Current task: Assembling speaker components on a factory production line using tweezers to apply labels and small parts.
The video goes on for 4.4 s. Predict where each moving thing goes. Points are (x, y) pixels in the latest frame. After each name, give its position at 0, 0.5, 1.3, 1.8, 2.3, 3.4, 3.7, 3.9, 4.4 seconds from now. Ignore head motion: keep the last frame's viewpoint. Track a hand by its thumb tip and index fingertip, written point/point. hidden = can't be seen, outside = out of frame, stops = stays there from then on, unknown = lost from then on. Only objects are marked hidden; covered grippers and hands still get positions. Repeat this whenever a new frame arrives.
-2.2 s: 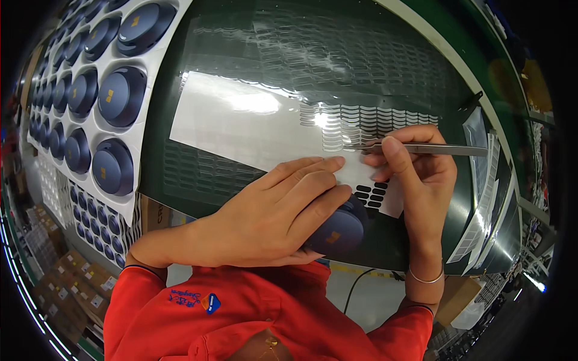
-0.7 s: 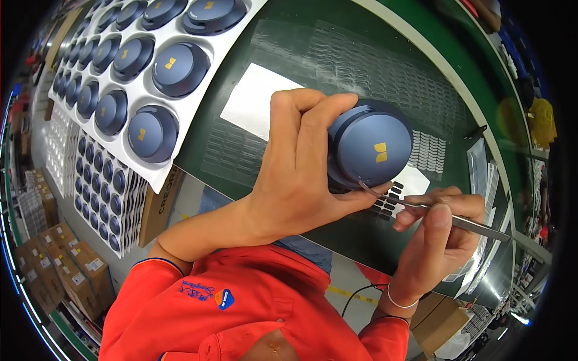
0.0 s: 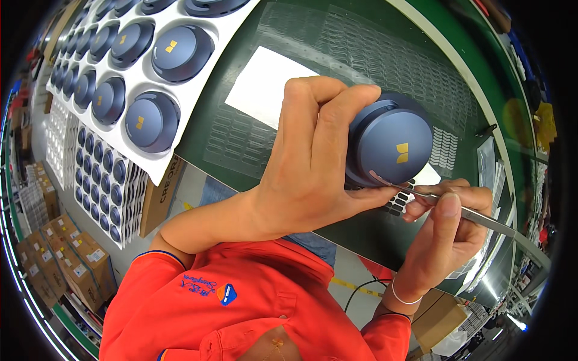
metal tweezers: (462, 211) (453, 217) (412, 241) (408, 248) (451, 185) (448, 183) (447, 182) (451, 185) (487, 231)
blue ear cup shell with gold logo: (390, 143) (389, 143) (384, 144) (380, 145) (363, 238) (365, 235) (366, 235) (367, 234) (356, 106)
curved gray mesh sticker: (377, 178) (376, 178) (372, 177) (369, 170) (347, 251) (351, 246) (351, 246) (352, 246) hidden
black oval sticker: hidden hidden hidden hidden (397, 185) (397, 185) (398, 186) (402, 188) (441, 210)
left hand: (370, 165)/(378, 88) (366, 163)/(374, 88) (369, 166)/(366, 89) (377, 177)/(368, 97) (350, 259)/(387, 206) (352, 250)/(385, 204) (350, 251)/(384, 204) (350, 251)/(384, 203) (247, 93)/(369, 81)
right hand: (446, 195)/(453, 192) (440, 201)/(451, 194) (381, 248)/(423, 243) (377, 234)/(415, 229) (433, 186)/(438, 176) (427, 187)/(431, 177) (428, 186)/(432, 178) (431, 188)/(437, 181) (489, 231)/(492, 216)

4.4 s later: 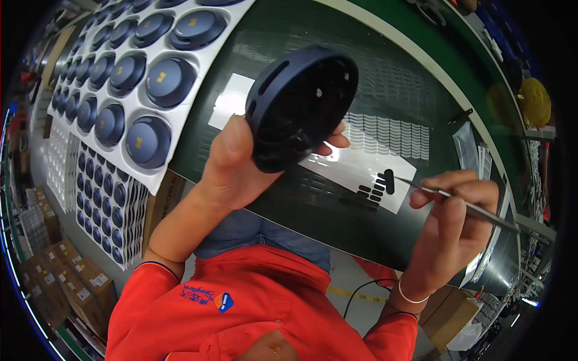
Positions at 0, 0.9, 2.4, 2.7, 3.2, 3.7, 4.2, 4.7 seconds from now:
metal tweezers: (456, 200) (417, 207) (403, 228) (383, 246) (435, 231) (409, 196) (466, 272) (466, 168)
blue ear cup shell with gold logo: (301, 108) (315, 191) (317, 204) (318, 211) (323, 221) (316, 209) (105, 198) (85, 36)
left hand: (206, 107)/(323, 88) (346, 207)/(310, 100) (352, 190)/(312, 116) (346, 192)/(311, 125) (343, 198)/(320, 135) (350, 196)/(336, 131) (144, 267)/(101, 110) (80, 51)/(86, 25)
right hand: (456, 198)/(461, 186) (393, 200)/(420, 186) (377, 218)/(401, 206) (346, 241)/(384, 236) (376, 263)/(365, 206) (327, 242)/(334, 212) (471, 248)/(456, 210) (475, 161)/(450, 139)

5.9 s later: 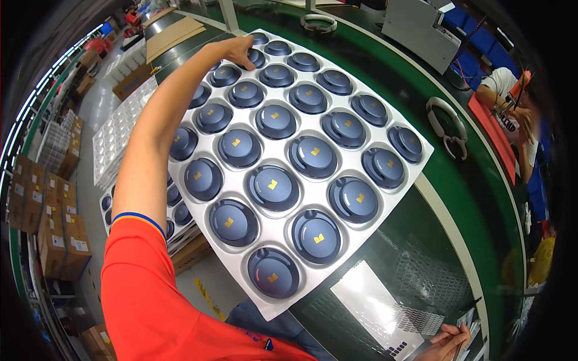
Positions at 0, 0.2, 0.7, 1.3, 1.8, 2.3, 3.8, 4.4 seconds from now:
metal tweezers: (462, 341) (462, 341) (450, 349) (436, 349) (436, 327) (430, 327) (426, 360) (427, 357)
blue ear cup shell with gold logo: (255, 59) (251, 55) (313, 109) (368, 327) (371, 346) (370, 355) (401, 328) (402, 329)
left hand: (251, 68)/(250, 46) (252, 66)/(252, 42) (304, 118)/(305, 55) (356, 340)/(375, 307) (356, 356)/(386, 335) outside/(387, 343) (392, 334)/(414, 317) (392, 331)/(413, 320)
right hand: (467, 335)/(462, 325) (467, 336)/(463, 325) (452, 351)/(463, 324) (446, 345)/(431, 340) (428, 321)/(427, 320) (419, 323)/(422, 319) (426, 356)/(431, 354) (424, 352)/(428, 350)

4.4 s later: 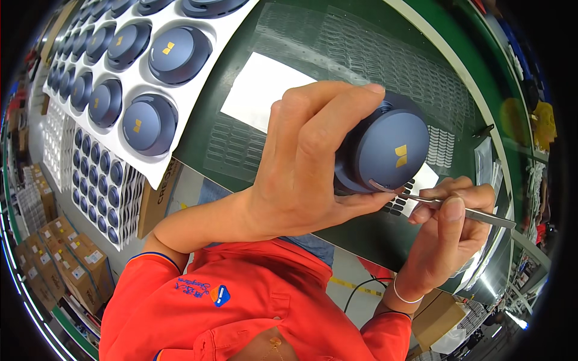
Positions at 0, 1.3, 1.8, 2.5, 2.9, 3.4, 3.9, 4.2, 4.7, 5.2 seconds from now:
metal tweezers: (459, 210) (458, 216) (409, 260) (422, 248) (424, 249) (462, 198) (444, 185) (446, 190) (486, 218) (459, 242)
blue ear cup shell with gold logo: (384, 146) (379, 145) (373, 144) (375, 148) (377, 152) (343, 226) (365, 239) (368, 236) (371, 135) (355, 194)
curved gray mesh sticker: (379, 186) (373, 186) (367, 182) (365, 188) (366, 191) (323, 240) (350, 251) (353, 248) hidden hidden
black oval sticker: hidden hidden hidden hidden hidden (392, 191) (392, 191) (394, 192) (437, 204) hidden
left hand: (372, 159)/(381, 89) (366, 152)/(377, 95) (365, 169)/(366, 86) (367, 175)/(367, 91) (368, 181)/(368, 93) (322, 250)/(365, 184) (345, 260)/(391, 208) (349, 258)/(394, 202) (335, 180)/(366, 106) (372, 255)/(382, 109)
right hand: (450, 197)/(456, 194) (450, 202)/(447, 199) (390, 263)/(418, 267) (407, 258)/(431, 247) (407, 263)/(433, 249) (448, 196)/(454, 186) (422, 189)/(429, 181) (422, 191)/(430, 184) (487, 209)/(486, 203) (434, 233)/(470, 223)

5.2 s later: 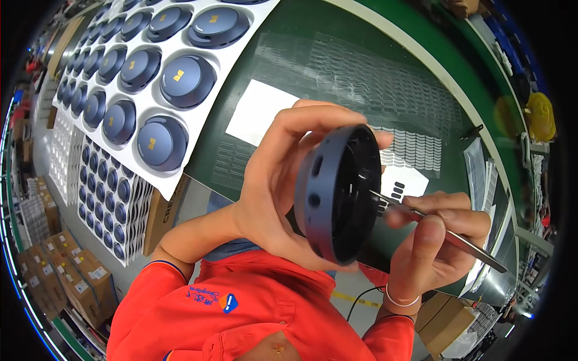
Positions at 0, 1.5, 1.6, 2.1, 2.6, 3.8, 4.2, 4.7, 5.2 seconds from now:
metal tweezers: (440, 229) (422, 231) (421, 232) (420, 239) (405, 252) (463, 242) (468, 193) (480, 179) (482, 179)
blue ear cup shell with gold logo: (339, 194) (342, 222) (342, 223) (344, 229) (342, 230) (236, 183) (107, 1) (123, 5) hidden
left hand: (359, 246)/(357, 122) (365, 236)/(333, 151) (367, 242)/(332, 148) (356, 214)/(332, 153) (356, 222)/(333, 157) (252, 238)/(222, 88) (104, 14)/outside (113, 9)/outside outside
right hand: (414, 223)/(449, 212) (394, 220)/(427, 214) (395, 219)/(429, 214) (409, 230)/(424, 221) (364, 242)/(408, 245) (444, 300)/(455, 239) (464, 214)/(455, 168) (485, 178)/(473, 155) (487, 176)/(471, 158)

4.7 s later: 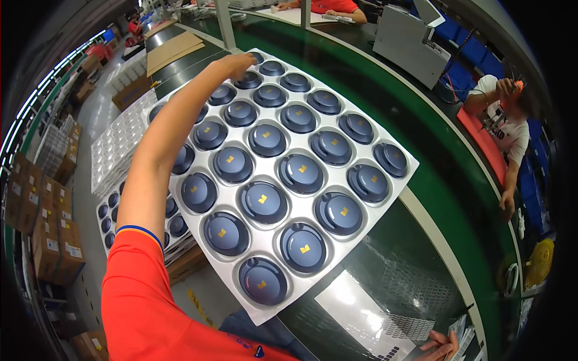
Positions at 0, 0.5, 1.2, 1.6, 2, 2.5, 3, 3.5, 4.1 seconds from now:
metal tweezers: (449, 346) (451, 345) outside outside (430, 352) (423, 330) (419, 328) (420, 329) outside
blue ear cup shell with gold logo: (271, 69) (269, 71) (286, 51) (347, 334) (348, 328) (352, 346) (361, 358) (361, 356) (386, 333)
left hand: (237, 77)/(255, 67) (282, 67)/(266, 60) (294, 60)/(287, 44) (344, 344)/(358, 311) (336, 341)/(361, 310) (338, 359)/(372, 330) outside/(381, 346) outside/(381, 343) (376, 349)/(404, 319)
right hand: (451, 346)/(451, 331) (454, 344)/(449, 332) outside/(447, 347) outside/(436, 353) (439, 348)/(426, 342) (411, 325)/(412, 323) (406, 324)/(411, 321) (406, 325)/(409, 323) (423, 360)/(425, 358)

